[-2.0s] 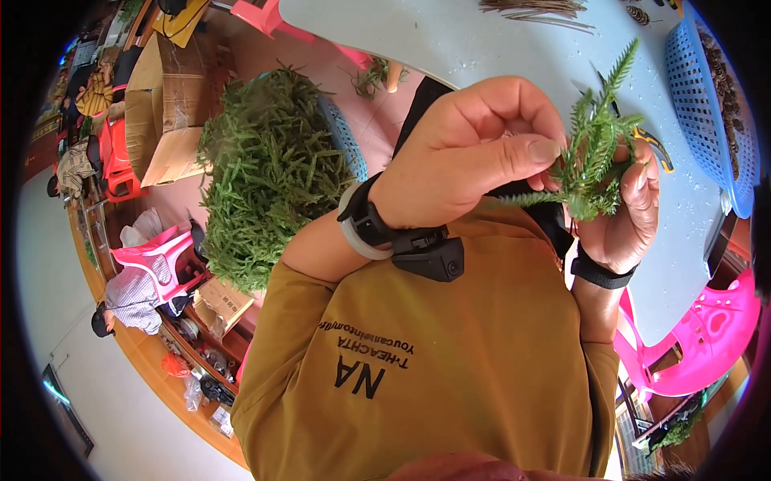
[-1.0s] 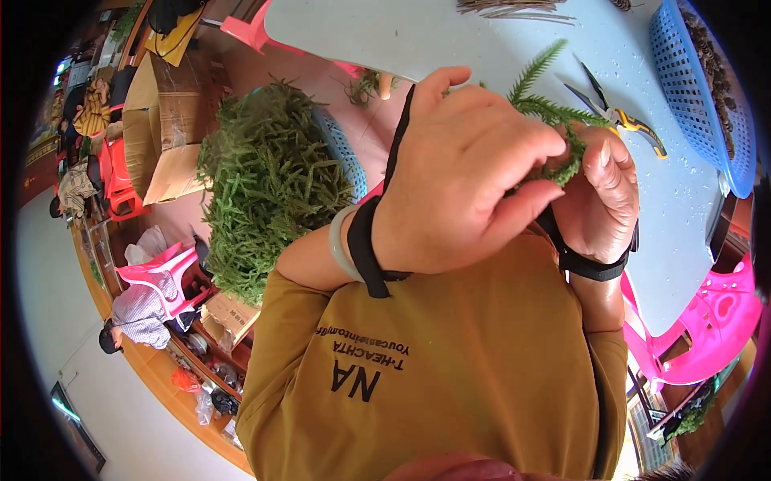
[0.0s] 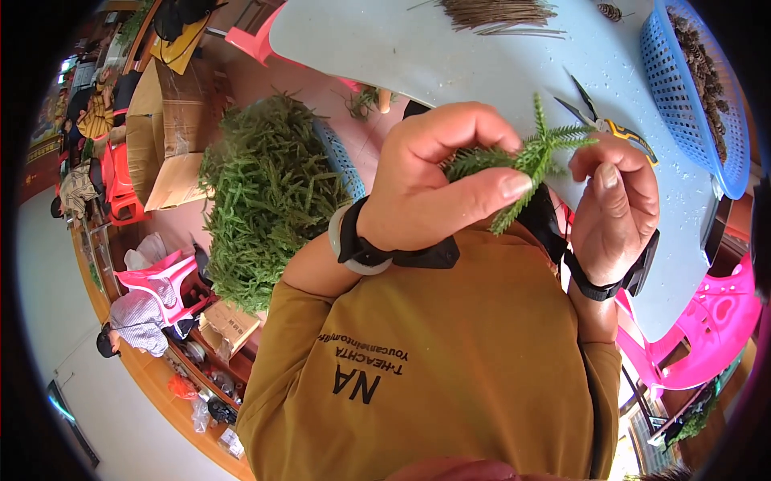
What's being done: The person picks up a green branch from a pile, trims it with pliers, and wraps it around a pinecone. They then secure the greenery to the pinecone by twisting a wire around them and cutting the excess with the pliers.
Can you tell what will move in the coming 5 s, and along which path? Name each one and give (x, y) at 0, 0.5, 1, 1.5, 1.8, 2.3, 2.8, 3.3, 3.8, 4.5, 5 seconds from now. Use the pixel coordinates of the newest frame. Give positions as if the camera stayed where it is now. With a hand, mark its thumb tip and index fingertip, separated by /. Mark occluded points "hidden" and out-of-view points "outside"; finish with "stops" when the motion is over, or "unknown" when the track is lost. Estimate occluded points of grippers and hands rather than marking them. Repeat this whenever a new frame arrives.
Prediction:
green conifer branch: (530, 156) (536, 159) (540, 179) (521, 177) (521, 148) (516, 139) (506, 125) (497, 101) (496, 71) (478, 93) (536, 116)
thin brown wire: hidden hidden hidden hidden hidden hidden hidden outside (547, 33) (586, 142) (634, 114)
left hand: (510, 194)/(511, 166) (519, 163)/(521, 122) (532, 170)/(537, 142) (514, 160)/(517, 157) (498, 112)/(509, 116) (484, 125)/(493, 132) (482, 115)/(481, 121) (470, 99)/(480, 96) (477, 130)/(454, 91) (466, 111)/(462, 92) (513, 123)/(508, 105)
right hand: (601, 173)/(588, 155) (549, 182)/(556, 166) (561, 172)/(559, 163) (549, 161)/(541, 154) (577, 76)/(576, 70) outside outside outside (619, 102)/(626, 83) (605, 163)/(604, 153) (635, 121)/(644, 105)

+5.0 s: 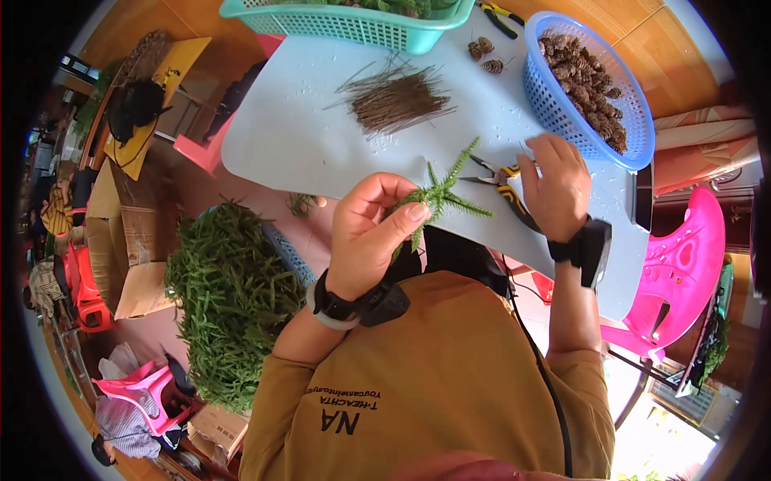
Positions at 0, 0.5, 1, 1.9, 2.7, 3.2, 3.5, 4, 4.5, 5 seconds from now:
green conifer branch: (436, 192) (440, 180) (416, 157) (447, 183) (452, 176) (447, 182) (453, 183) (460, 184) (459, 182) (455, 177)
small brown pinecone: (493, 66) (493, 75) (493, 85) (491, 242) (485, 249) (486, 248) (490, 253) (481, 248) (478, 244) (472, 244)
thin brown wire: (525, 150) hidden hidden (506, 163) hidden hidden hidden hidden hidden hidden
left hand: (420, 204)/(415, 191) (427, 193)/(420, 178) (403, 173)/(398, 161) (440, 236)/(427, 204) (460, 253)/(461, 250) (459, 270)/(458, 262) (464, 262)/(462, 260) (463, 256)/(457, 258) (462, 248)/(455, 240) (457, 243)/(450, 240)
right hand: (527, 156)/(532, 140) (481, 79)/(489, 70) (493, 96)/(493, 68) (480, 261)/(495, 226) (473, 266)/(493, 235) (480, 271)/(497, 245) (496, 279)/(530, 224) (473, 263)/(474, 218) (470, 257)/(470, 218) (467, 258)/(463, 215)

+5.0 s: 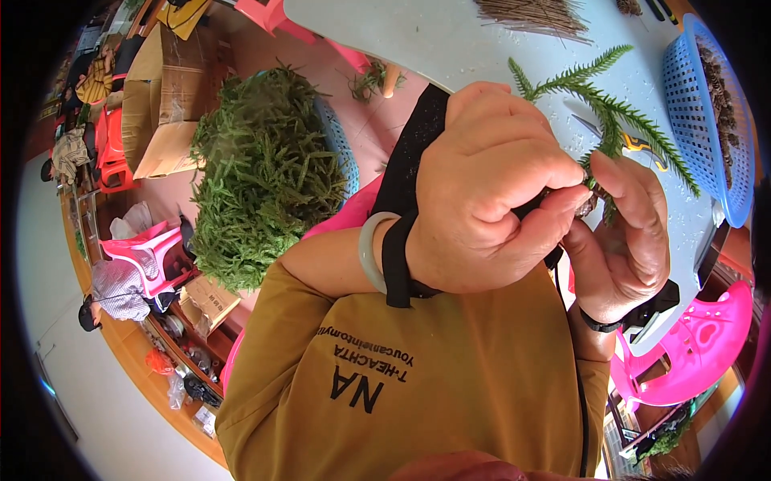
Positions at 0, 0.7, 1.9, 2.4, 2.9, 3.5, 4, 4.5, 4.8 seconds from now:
green conifer branch: (599, 111) (597, 128) (576, 116) (587, 121) (593, 117) (579, 112) (604, 93) (568, 60) (545, 33)
yellow and black needle-nose pliers: (628, 142) (628, 142) (628, 142) (628, 142) (628, 142) (708, 158) (741, 238) (662, 232) (629, 228)
left hand: (566, 192)/(568, 185) (562, 197)/(576, 178) (560, 172)/(550, 179) (556, 164)/(552, 170) (559, 173)/(539, 173) (551, 151)/(525, 154) (562, 147)/(564, 133) (565, 124)/(549, 123) (547, 127)/(542, 126)
right hand: (560, 214)/(597, 161) (547, 234)/(594, 159) (539, 208)/(581, 152) (617, 202)/(651, 159) (625, 192)/(636, 154) (685, 195)/(691, 150) (695, 319)/(700, 270) (602, 289)/(631, 256) (593, 278)/(624, 259)

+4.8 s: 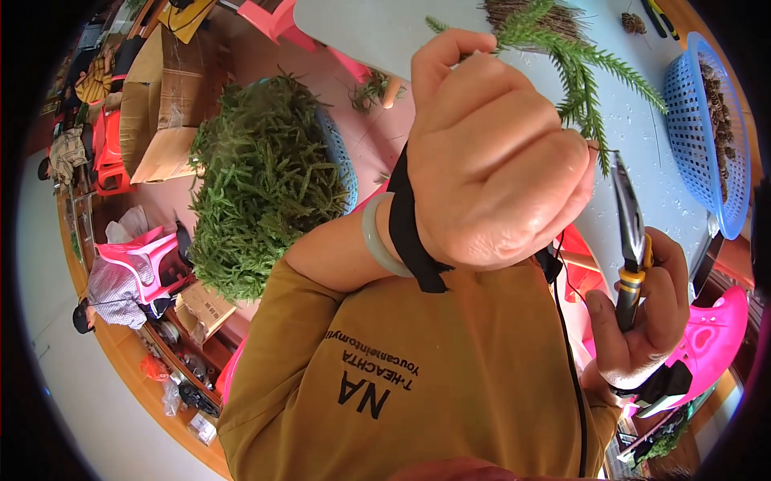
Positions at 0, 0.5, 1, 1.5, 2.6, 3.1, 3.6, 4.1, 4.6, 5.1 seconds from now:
green conifer branch: (566, 66) (552, 55) (546, 44) (516, 41) (571, 100) (573, 121) (546, 75) (545, 127) (541, 188) (527, 143)
yellow and black needle-nose pliers: (632, 255) (616, 260) (608, 246) (589, 228) (619, 215) (612, 219) (597, 225) (597, 206) (614, 204) (607, 201)
left hand: (561, 157)/(558, 160) (553, 167)/(552, 160) (545, 168)/(538, 158) (526, 150)/(517, 146) (557, 141)/(566, 115) (551, 139)/(564, 124) (542, 132)/(559, 124) (539, 134)/(543, 127) (553, 115)/(566, 104) (553, 155)/(528, 103)
right hand: (595, 296)/(625, 279) (582, 302)/(615, 284) (572, 296)/(603, 274) (562, 273)/(591, 263) (581, 265)/(609, 247) (566, 279)/(597, 254) (553, 295)/(580, 259) (567, 253)/(597, 241) (583, 245)/(606, 227) (578, 240)/(606, 225)

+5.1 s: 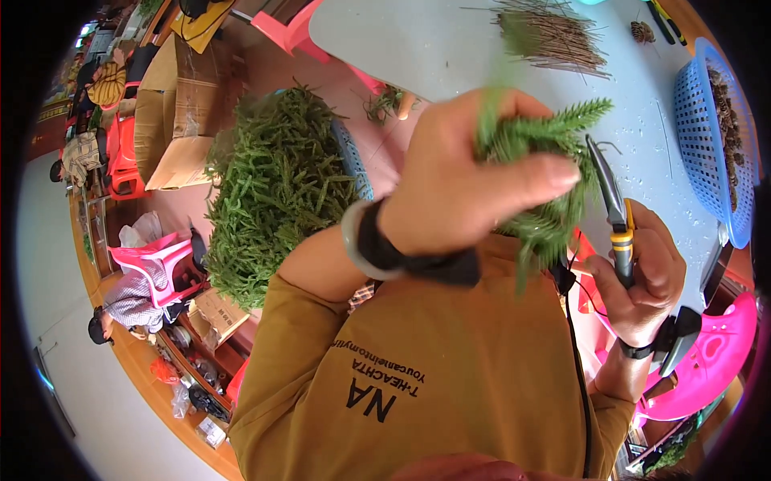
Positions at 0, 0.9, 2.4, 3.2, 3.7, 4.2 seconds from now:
green conifer branch: (542, 162) (557, 175) (535, 162) (547, 191) (536, 148) (541, 156)
yellow and black needle-nose pliers: (619, 219) (615, 221) (611, 219) (607, 259) stops
left hand: (567, 176)/(542, 121) (545, 195)/(538, 126) (547, 163)/(546, 130) (530, 188)/(536, 192) (525, 182)/(558, 207) (534, 206)/(551, 223)
right hand: (591, 255)/(618, 241) (578, 270)/(610, 248) (581, 278)/(605, 250) (570, 326)/(596, 285) (571, 287)/(600, 270) (573, 289)/(604, 271)

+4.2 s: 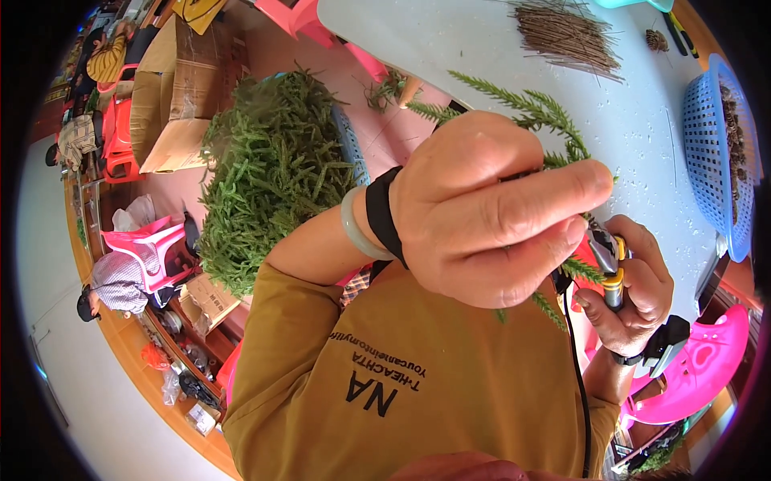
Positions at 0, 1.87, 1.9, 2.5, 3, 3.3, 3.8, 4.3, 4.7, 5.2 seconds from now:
green conifer branch: (560, 156) (542, 161) (538, 173) (537, 221) (533, 220) (530, 217) (528, 214) (542, 185) (540, 180) (524, 194)
yellow and black needle-nose pliers: (610, 257) (625, 230) (624, 234) (614, 254) (610, 243) (603, 242) (599, 240) (606, 238) (618, 229) (615, 248)
left hand: (549, 207)/(568, 226) (558, 181)/(563, 145) (556, 180)/(563, 142) (542, 190)/(574, 170) (544, 199)/(576, 179) (545, 187)/(570, 170) (548, 187)/(571, 172) (560, 200)/(559, 178) (560, 189)/(558, 168) (544, 181)/(557, 158)
right hand: (576, 291)/(608, 275) (589, 275)/(613, 254) (590, 279)/(614, 257) (579, 279)/(610, 273) (572, 278)/(602, 268) (567, 281)/(594, 269) (562, 277)/(584, 259) (585, 286)/(604, 257) (592, 278)/(610, 248) (578, 304)/(605, 274)

